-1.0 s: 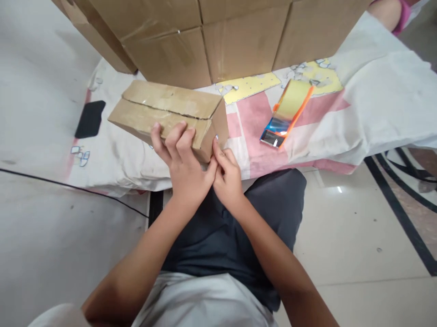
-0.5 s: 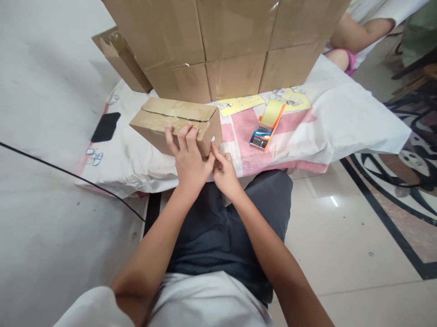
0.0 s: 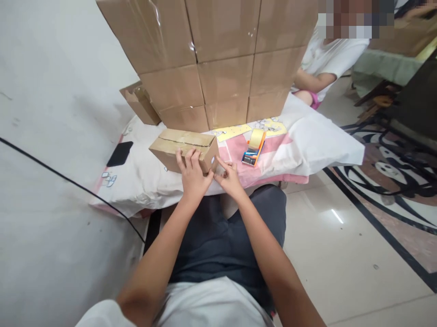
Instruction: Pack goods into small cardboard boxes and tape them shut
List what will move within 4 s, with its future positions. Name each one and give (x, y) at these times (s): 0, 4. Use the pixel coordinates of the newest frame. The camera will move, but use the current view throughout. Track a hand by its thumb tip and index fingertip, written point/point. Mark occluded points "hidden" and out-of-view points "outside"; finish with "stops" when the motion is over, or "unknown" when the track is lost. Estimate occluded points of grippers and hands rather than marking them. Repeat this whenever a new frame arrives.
small taped cardboard box: (184, 150) (156, 89)
left hand: (210, 170)/(201, 152) (93, 145)/(91, 145)
right hand: (213, 177)/(216, 157) (140, 115)/(132, 104)

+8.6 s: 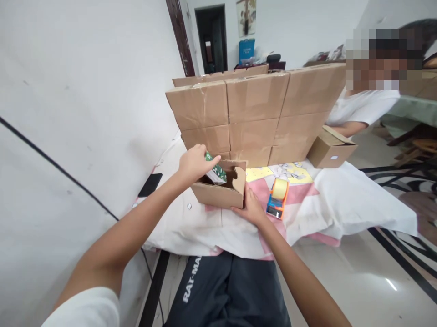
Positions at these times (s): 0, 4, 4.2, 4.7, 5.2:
small cardboard box with notched flaps: (220, 186) (210, 191) (214, 188) (212, 190) (214, 192)
green and white tube: (215, 170) (215, 194) (215, 194) hidden hidden
left hand: (220, 159)/(207, 159) (180, 213)/(168, 187) (199, 205)/(197, 192) (187, 195)/(181, 182) (208, 197)/(213, 189)
right hand: (232, 209)/(245, 181) (248, 200)/(258, 178) (244, 200)/(249, 179) (243, 178)/(251, 159) (237, 188)/(239, 174)

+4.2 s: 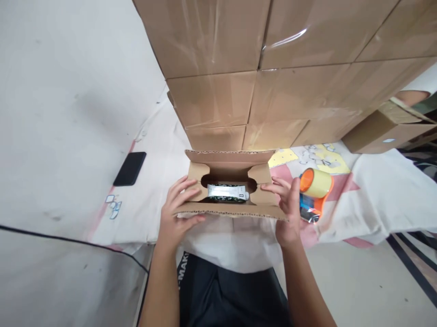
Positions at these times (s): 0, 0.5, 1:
left hand: (206, 215)/(201, 191) (184, 196)/(174, 174) (222, 203)/(227, 187)
right hand: (288, 217)/(297, 178) (294, 181)/(308, 143) (270, 189)/(273, 165)

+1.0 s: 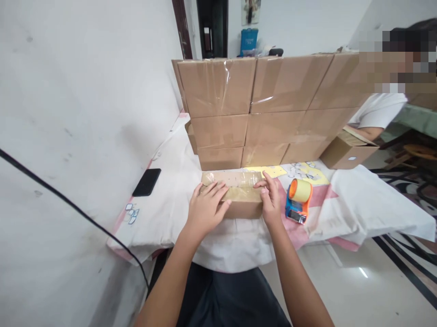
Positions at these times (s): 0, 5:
small cardboard box with notched flaps: (234, 193) (223, 196)

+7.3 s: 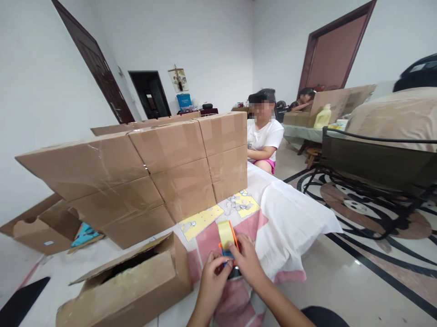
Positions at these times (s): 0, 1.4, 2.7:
orange and blue tape dispenser: (229, 247) (241, 256) (246, 256)
left hand: (232, 260)/(234, 262) (243, 277)/(242, 288) (245, 285)/(243, 298)
right hand: (230, 241)/(233, 248) (244, 248)/(238, 255) (251, 245)/(246, 254)

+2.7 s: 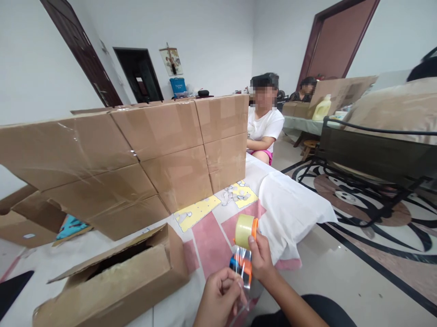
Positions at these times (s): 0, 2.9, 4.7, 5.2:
orange and blue tape dispenser: (244, 247) (197, 261) (249, 263) (258, 254)
left hand: (244, 276)/(241, 288) outside (234, 321)/outside (235, 310)/(237, 315)
right hand: (251, 236)/(244, 245) (221, 236)/(196, 260) (259, 234)/(250, 245) (277, 231)/(255, 239)

